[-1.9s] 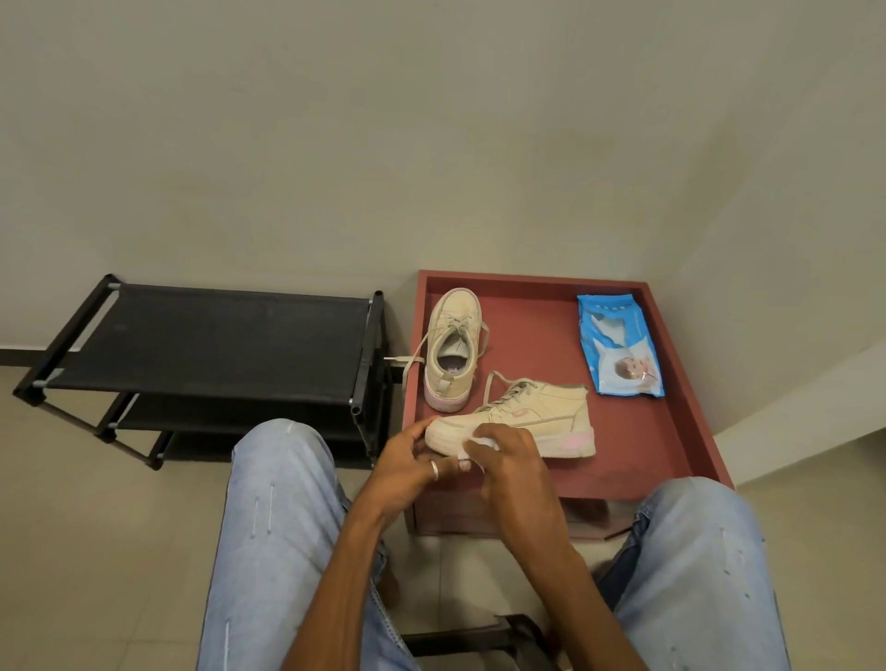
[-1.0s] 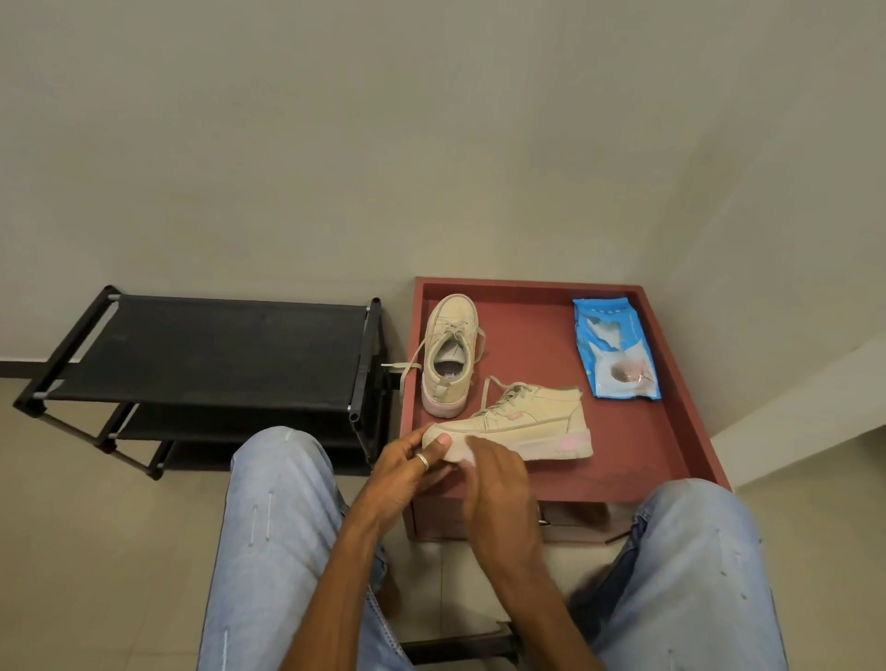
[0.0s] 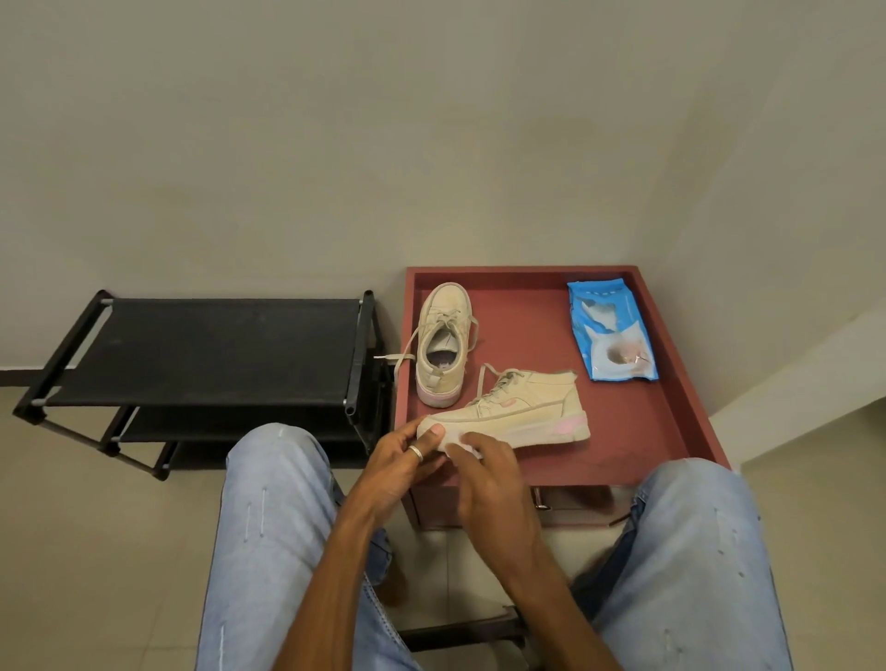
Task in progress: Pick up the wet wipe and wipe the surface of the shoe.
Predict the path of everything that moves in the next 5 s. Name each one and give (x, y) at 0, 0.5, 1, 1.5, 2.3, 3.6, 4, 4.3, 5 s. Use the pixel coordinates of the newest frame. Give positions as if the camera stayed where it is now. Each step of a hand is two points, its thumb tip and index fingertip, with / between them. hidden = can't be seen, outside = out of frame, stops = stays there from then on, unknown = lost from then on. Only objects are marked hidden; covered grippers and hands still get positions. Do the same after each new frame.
cream sneaker with pink heel: (512, 411) (512, 410) (511, 410) (513, 411) (512, 410) (509, 411) (512, 414) (509, 415) (511, 440)
white wet wipe: (462, 450) (473, 449) (480, 447) (486, 446) hidden (577, 416) (587, 409) (587, 412) (597, 447)
left hand: (440, 427)/(449, 420) (461, 435)/(447, 420) (462, 434)/(449, 424) (460, 436)/(447, 424) (462, 437)/(446, 423) (462, 437)/(447, 421) (462, 439)/(448, 422) (462, 441)/(446, 422) (463, 483)/(446, 425)
right hand: (463, 468)/(454, 446) (489, 454)/(482, 437) (505, 454)/(498, 432) (493, 461)/(487, 437) (529, 451)/(521, 435) (573, 441)/(562, 412) (600, 423)/(588, 407) (591, 426)/(583, 410) (587, 433)/(582, 423)

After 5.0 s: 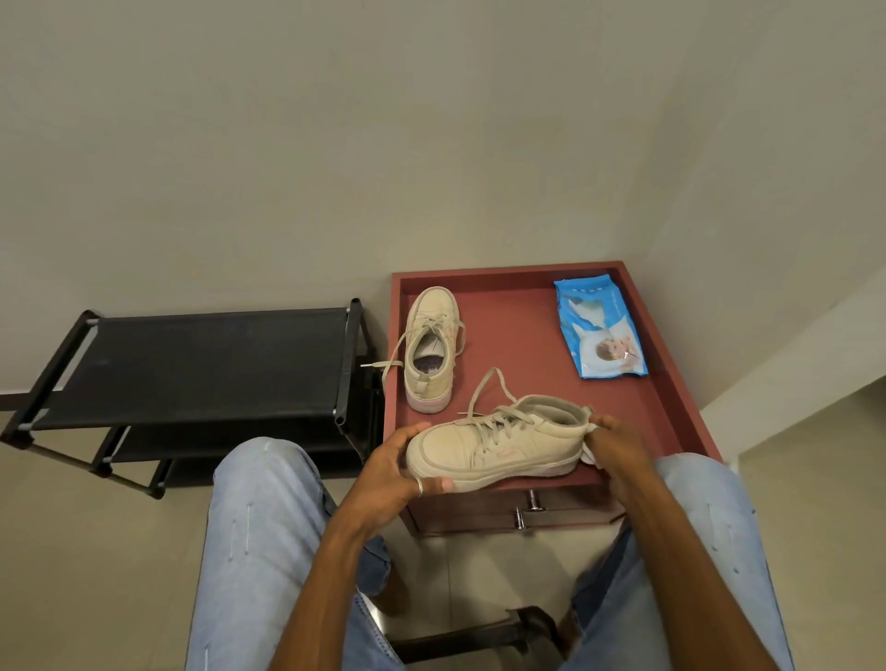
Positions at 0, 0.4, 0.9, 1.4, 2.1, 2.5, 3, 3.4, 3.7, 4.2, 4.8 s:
cream sneaker with pink heel: (501, 443) (503, 444) (497, 444) (492, 442) (489, 439) (497, 440) (528, 411) (552, 377) (518, 351) (511, 336) (512, 342)
cream sneaker with pink heel: (432, 349) (432, 349) (432, 349) (432, 349) (432, 349) (432, 349) (432, 349) (432, 349) (432, 349) (428, 344) (444, 395)
white wet wipe: (588, 445) (596, 440) (552, 398) (513, 413) (499, 436) (558, 383) hidden hidden hidden hidden (551, 442)
left hand: (453, 489)/(435, 430) (452, 492)/(435, 427) (451, 490)/(434, 427) (454, 487)/(437, 424) (455, 490)/(435, 425) (455, 490)/(437, 420) (447, 444)/(413, 386) (445, 443)/(420, 403) (441, 434)/(424, 404) (441, 407)/(418, 367) (429, 451)/(424, 442)
right hand: (578, 432)/(573, 421) (590, 441)/(578, 428) (571, 394)/(546, 382) (539, 437)/(516, 431) (525, 447)/(504, 428) (551, 401)/(550, 385) (592, 399)/(584, 409) (601, 399)/(597, 415) (565, 369)/(567, 379) (540, 350)/(547, 360) (556, 436)/(546, 420)

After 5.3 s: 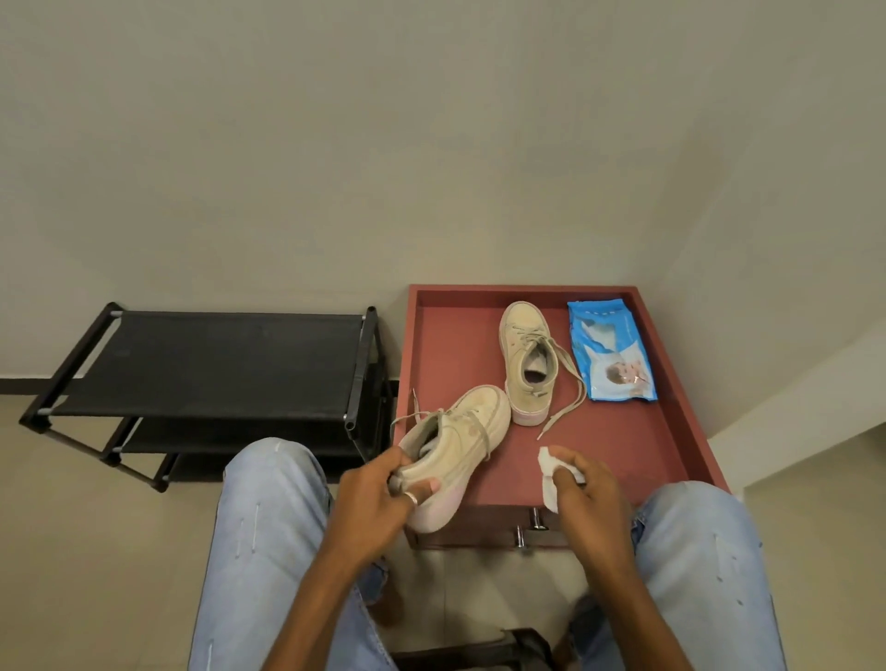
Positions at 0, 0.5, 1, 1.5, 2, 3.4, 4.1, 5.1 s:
cream sneaker with pink heel: (453, 454) (469, 451) (470, 466) (477, 487) (481, 479) (492, 463) (480, 467) (490, 462)
white wet wipe: (554, 476) (576, 490) (545, 471) (591, 326) (568, 464) (415, 448) (496, 428) (430, 479)
left hand: (432, 481)/(418, 480) (411, 479)/(405, 468) (420, 483)/(414, 475) (425, 499)/(418, 485) (440, 476)/(437, 467) (390, 399)/(444, 442) (391, 402)/(440, 449) (399, 402)/(439, 445)
right hand: (560, 473)/(545, 448) (534, 467)/(547, 453) (522, 464)/(525, 469) (559, 322)/(558, 320) (543, 428)/(540, 451) (397, 486)/(394, 453) (515, 462)/(495, 430) (441, 532)/(425, 485)

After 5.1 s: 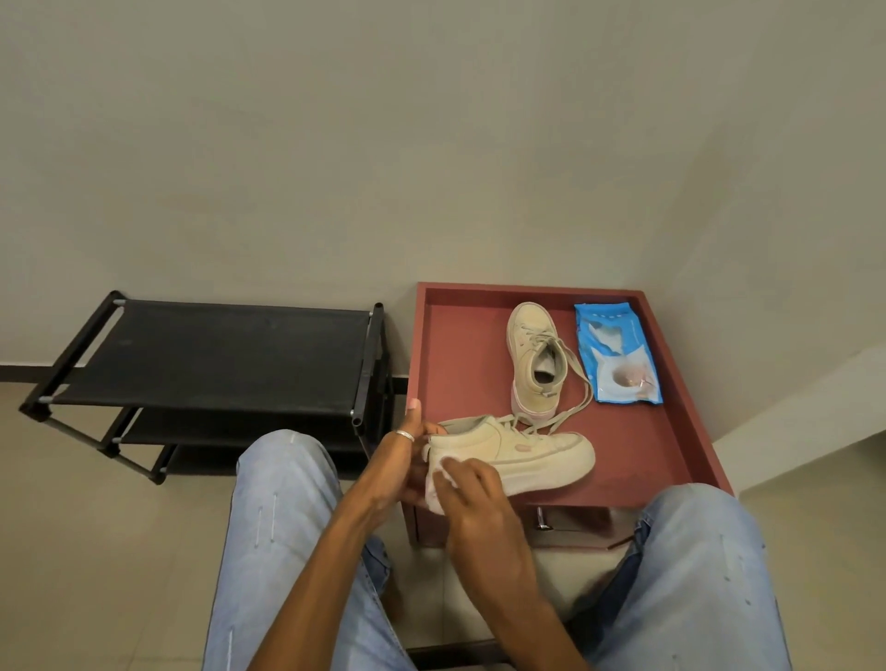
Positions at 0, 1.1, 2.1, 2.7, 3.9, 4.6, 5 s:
white wet wipe: (443, 475) (530, 455) (521, 450) (447, 462) (459, 460) (513, 445) (518, 444)
left hand: (414, 398)/(452, 441) (465, 458)/(449, 453) (466, 458)/(450, 453) (445, 424)/(456, 443) (437, 418)/(451, 436) stops
right hand: (453, 527)/(438, 481) (554, 482)/(534, 453) (526, 498)/(513, 466) (461, 502)/(449, 463) (469, 511)/(445, 470) (531, 484)/(511, 458) (522, 477)/(514, 451)

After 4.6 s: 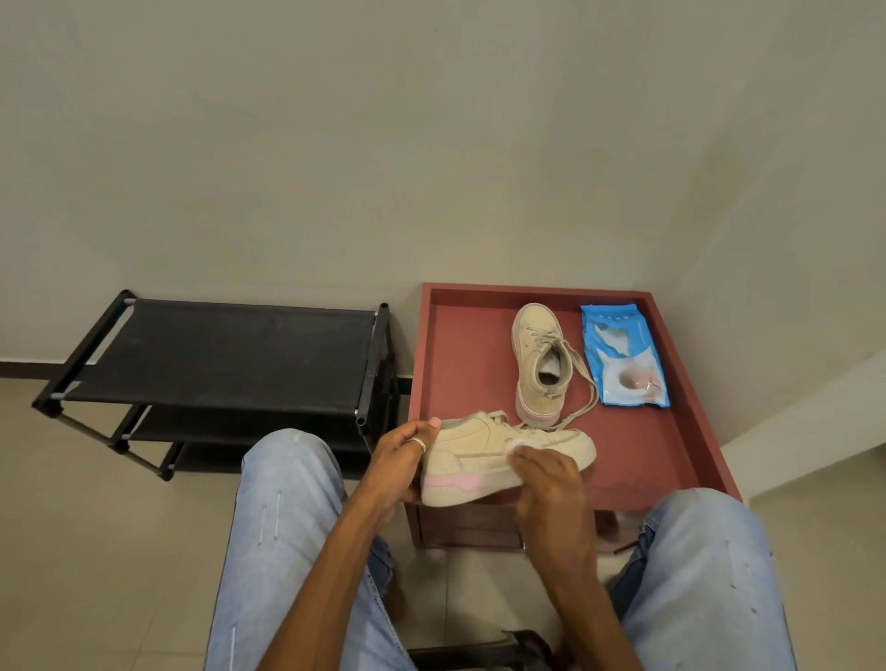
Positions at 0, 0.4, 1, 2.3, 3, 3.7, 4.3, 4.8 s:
cream sneaker with pink heel: (498, 457) (498, 457) (498, 460) (501, 462) (503, 480) (506, 477) (508, 472) (513, 459)
white wet wipe: (516, 447) (521, 446) (552, 456) (547, 456) (562, 471) (592, 471) (597, 457) (455, 472)
left hand: (437, 420)/(449, 440) (437, 420)/(448, 441) (440, 422)/(449, 443) (440, 427)/(452, 442) (463, 445)/(469, 450) (456, 434)/(462, 444) (453, 428)/(460, 442) (443, 424)/(453, 441)
right hand: (535, 486)/(515, 460) (526, 479)/(518, 453) (548, 463)/(548, 450) (547, 499)/(533, 464) (580, 478)/(552, 461) (604, 473)/(582, 459) (610, 466)/(601, 446) (468, 492)/(461, 457)

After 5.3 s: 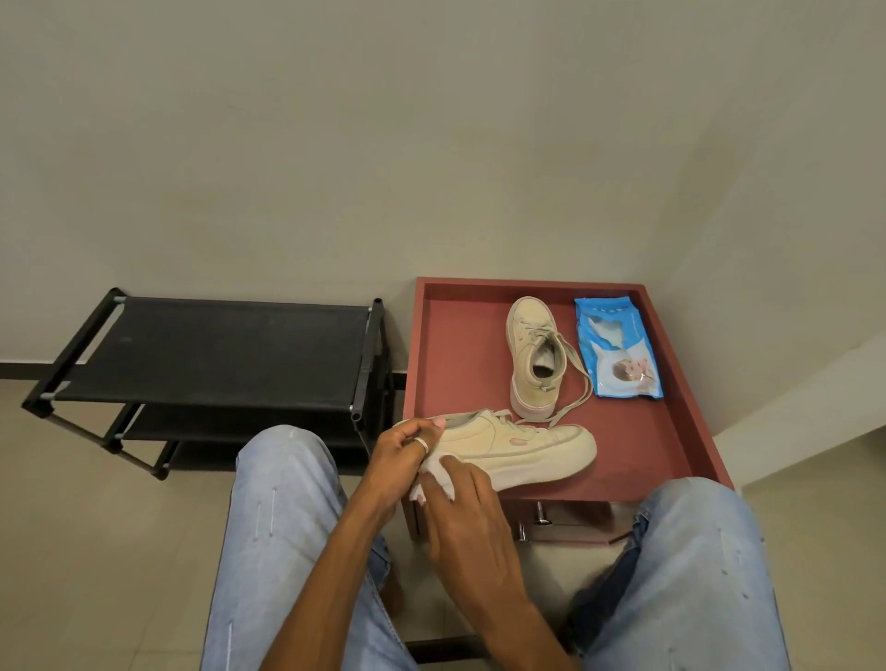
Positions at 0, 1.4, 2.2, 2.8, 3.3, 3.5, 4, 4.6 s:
white wet wipe: (435, 476) (460, 481) (474, 480) (457, 484) (477, 477) (468, 489) (480, 464) (494, 473)
right hand: (427, 520)/(425, 475) (489, 489)/(473, 469) (491, 503)/(475, 474) (461, 522)/(446, 481) (495, 481)/(479, 462) (469, 509)/(452, 479) (488, 485)/(483, 460) (501, 483)/(496, 460)

